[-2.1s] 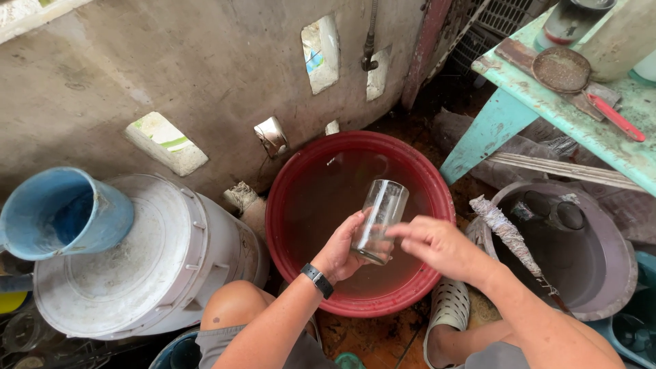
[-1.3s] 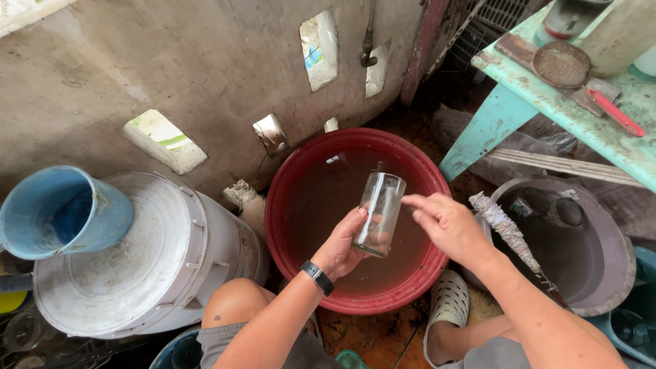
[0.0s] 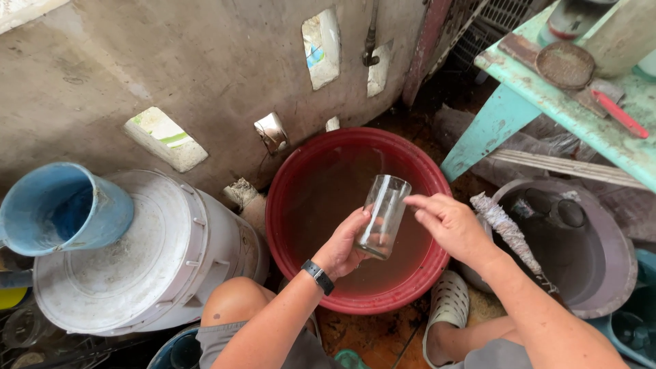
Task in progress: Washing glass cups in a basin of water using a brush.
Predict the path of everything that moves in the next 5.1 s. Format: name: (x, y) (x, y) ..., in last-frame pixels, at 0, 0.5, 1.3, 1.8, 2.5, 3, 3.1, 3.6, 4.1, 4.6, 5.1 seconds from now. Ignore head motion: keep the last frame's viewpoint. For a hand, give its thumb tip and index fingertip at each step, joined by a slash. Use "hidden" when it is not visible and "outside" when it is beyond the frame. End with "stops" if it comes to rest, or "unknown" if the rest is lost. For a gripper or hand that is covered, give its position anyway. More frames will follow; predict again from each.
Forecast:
right hand: (418, 214)/(405, 200) (414, 226)/(399, 212) (411, 233)/(394, 219) (403, 244)/(382, 235) (408, 239)/(391, 227) (422, 216)/(411, 202) (406, 244)/(389, 235) (426, 206)/(417, 191) (418, 223)/(408, 209) (404, 245)/(386, 235) (419, 223)/(406, 208)

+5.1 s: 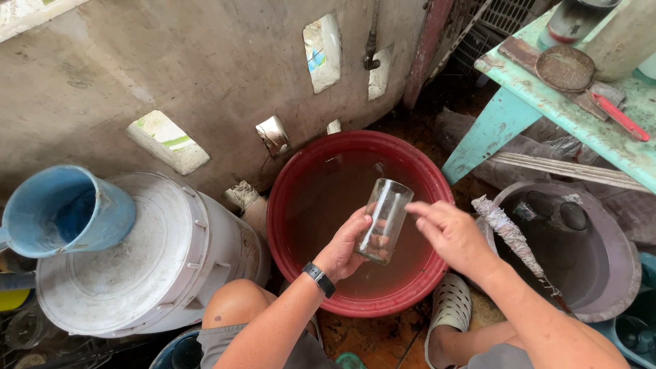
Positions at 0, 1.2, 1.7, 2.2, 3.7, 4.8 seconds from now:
right hand: (420, 226)/(407, 212) (423, 216)/(411, 201) (407, 249)/(390, 238) (424, 219)/(413, 204) (414, 236)/(399, 224) (423, 215)/(411, 201)

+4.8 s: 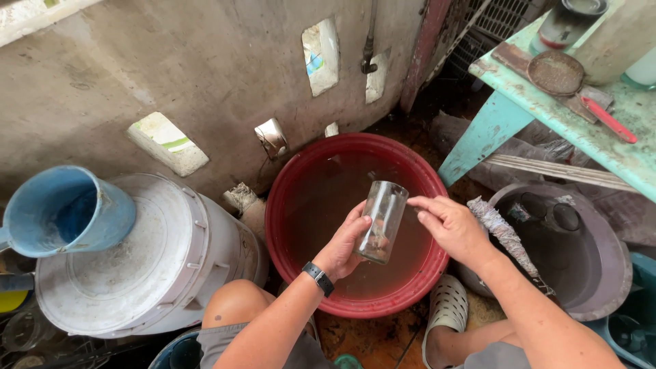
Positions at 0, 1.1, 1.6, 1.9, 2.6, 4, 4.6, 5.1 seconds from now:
clear drinking glass: (382, 221) (368, 216) (366, 212) (364, 216) (351, 252) hidden hidden hidden
rag-wrapped bottle brush: (506, 235) (506, 235) (506, 235) (505, 234) (402, 208) (394, 230) stops
orange-red handled knife: (416, 209) (655, 154) outside stops
left hand: (370, 216)/(373, 201) (356, 214)/(363, 199) (355, 209)/(353, 198) (368, 218)/(350, 199) (354, 269)/(334, 241) (356, 283)/(334, 263) (346, 268)/(326, 247) (350, 269)/(343, 244)
right hand: (420, 216)/(408, 202) outside (531, 247)/(539, 223) (526, 275)/(532, 266) (446, 240)/(437, 229) (437, 254)/(428, 245) (435, 253)/(430, 250) (440, 256)/(431, 250)

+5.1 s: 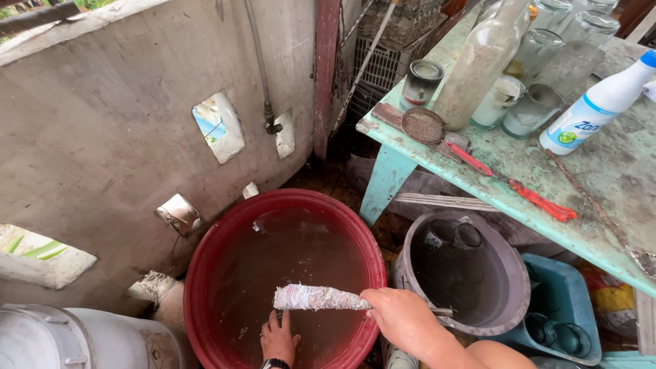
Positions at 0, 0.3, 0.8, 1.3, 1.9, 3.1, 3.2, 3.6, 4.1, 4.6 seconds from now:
clear drinking glass: hidden hidden (288, 309) (259, 267) (245, 261) (278, 259) (273, 264) (276, 274) (286, 282) (287, 272)
rag-wrapped bottle brush: (327, 298) (321, 301) (317, 260) (341, 226) (374, 191) (307, 267) (313, 274) (332, 264) (325, 252) (312, 287)
left hand: (297, 336)/(285, 309) (290, 339)/(281, 319) (291, 318)/(272, 292) (260, 273)/(227, 236) (203, 242)/(223, 233) (294, 292)/(265, 243) (291, 292)/(261, 247) (291, 300)/(268, 252) (299, 301)/(277, 255) (305, 306)/(279, 251)
right hand: (375, 311)/(365, 306) (369, 311)/(360, 306) (357, 285)/(350, 276) (366, 264)/(364, 249) (357, 255)/(345, 245) (337, 275)/(336, 255) (349, 272)/(343, 255) (371, 261)/(358, 247) (363, 252)/(352, 238) (338, 284)/(334, 266)

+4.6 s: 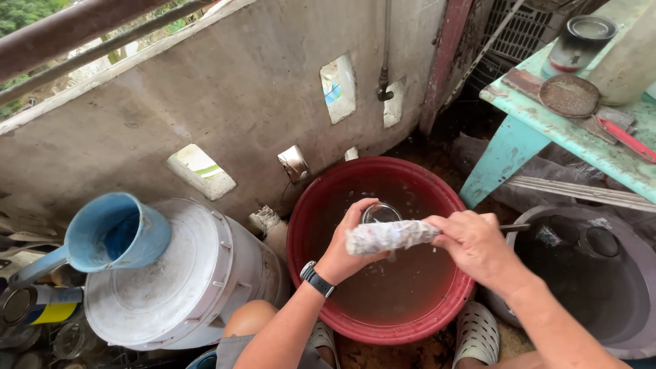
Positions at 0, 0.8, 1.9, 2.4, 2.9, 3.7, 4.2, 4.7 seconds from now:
clear drinking glass: (380, 219) (392, 256) (354, 220) (378, 239) (382, 245) (369, 224) (366, 227) (369, 222)
rag-wrapped bottle brush: (403, 235) (429, 216) (413, 223) (387, 233) (381, 233) (385, 253) (420, 226) (385, 249)
left hand: (391, 253)/(377, 200) (370, 219)/(387, 215) (322, 191)/(355, 197) (356, 207)/(369, 214) (360, 208)/(370, 216) (351, 199)/(356, 202) (340, 196)/(355, 193) (347, 197)/(365, 197)
right hand: (427, 241)/(426, 224) (452, 226)/(447, 208) (435, 234)/(433, 219) (398, 244)/(398, 230) (401, 240)/(402, 224) (410, 256)/(412, 237) (442, 237)/(442, 221) (403, 253)/(405, 238)

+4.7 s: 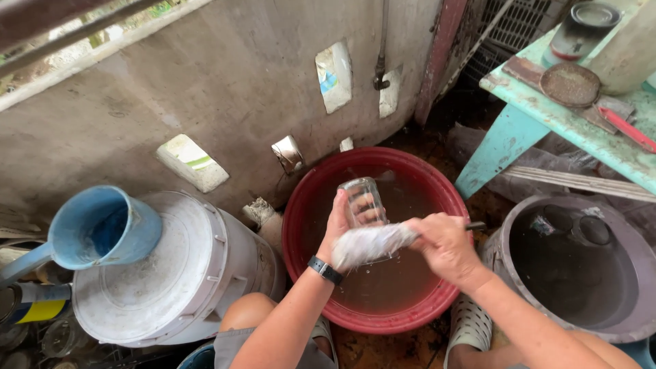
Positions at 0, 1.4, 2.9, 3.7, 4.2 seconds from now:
clear drinking glass: (366, 213) (362, 216) (382, 231) (369, 219) (361, 211)
rag-wrapped bottle brush: (383, 241) (414, 210) (417, 188) (412, 194) (398, 220)
left hand: (344, 188)/(362, 188) (339, 188)/(347, 189) (356, 198)/(372, 197) (340, 190)/(357, 187) (341, 188)/(355, 184)
right hand: (401, 245)/(403, 229) (437, 222)/(438, 207) (438, 205)/(440, 192) (435, 209)/(438, 195) (420, 225)/(418, 214)

